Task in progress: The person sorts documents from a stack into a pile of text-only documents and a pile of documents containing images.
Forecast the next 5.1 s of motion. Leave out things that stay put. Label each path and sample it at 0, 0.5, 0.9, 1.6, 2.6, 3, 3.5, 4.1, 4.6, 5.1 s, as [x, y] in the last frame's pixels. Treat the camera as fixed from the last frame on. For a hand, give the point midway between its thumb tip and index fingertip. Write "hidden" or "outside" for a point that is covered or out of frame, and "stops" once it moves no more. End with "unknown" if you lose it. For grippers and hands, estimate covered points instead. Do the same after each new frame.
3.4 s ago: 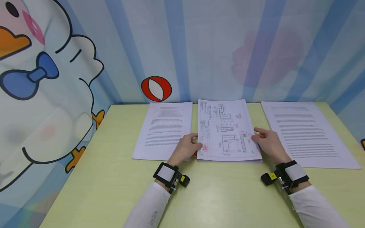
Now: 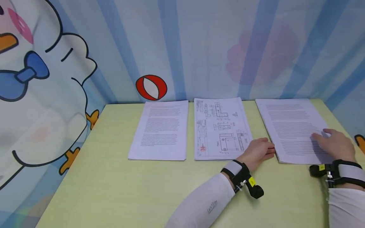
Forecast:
text-only sheet: [297, 129] [289, 129] [281, 124] [255, 108] [193, 111] [173, 118] [163, 127] stops
left hand: [265, 140] [267, 138] [258, 134] [233, 125] [172, 125] [151, 128] [141, 134] [139, 137] [139, 131] [168, 119]
right hand: [313, 132] [304, 130] [292, 129] [269, 116] [216, 118] [194, 125] [185, 131] [184, 134] [183, 134] [199, 123]

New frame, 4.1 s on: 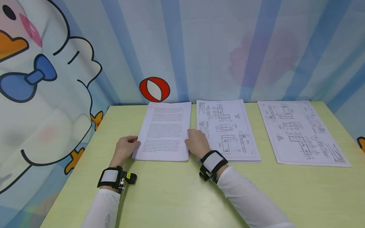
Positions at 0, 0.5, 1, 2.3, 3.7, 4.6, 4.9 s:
technical drawing sheet: [296, 130] [296, 130] [296, 130] [296, 130] [296, 130] [292, 124] [291, 118]
left hand: [142, 137] [142, 132] [171, 120] [248, 132] [265, 140] stops
right hand: [186, 135] [185, 135] [201, 125] [287, 118] [310, 127] [296, 122] [296, 116]

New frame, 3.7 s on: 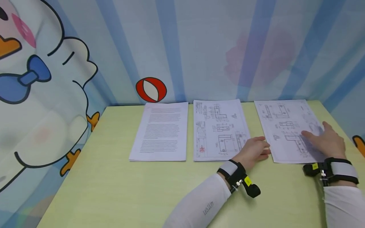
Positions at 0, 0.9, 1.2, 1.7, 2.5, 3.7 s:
technical drawing sheet: [292, 129] [288, 123] [287, 117] [272, 109] [230, 105] hidden
left hand: [262, 140] [263, 140] [263, 138] [250, 127] [202, 119] unknown
right hand: [306, 126] [292, 121] [292, 115] [277, 111] [252, 111] unknown

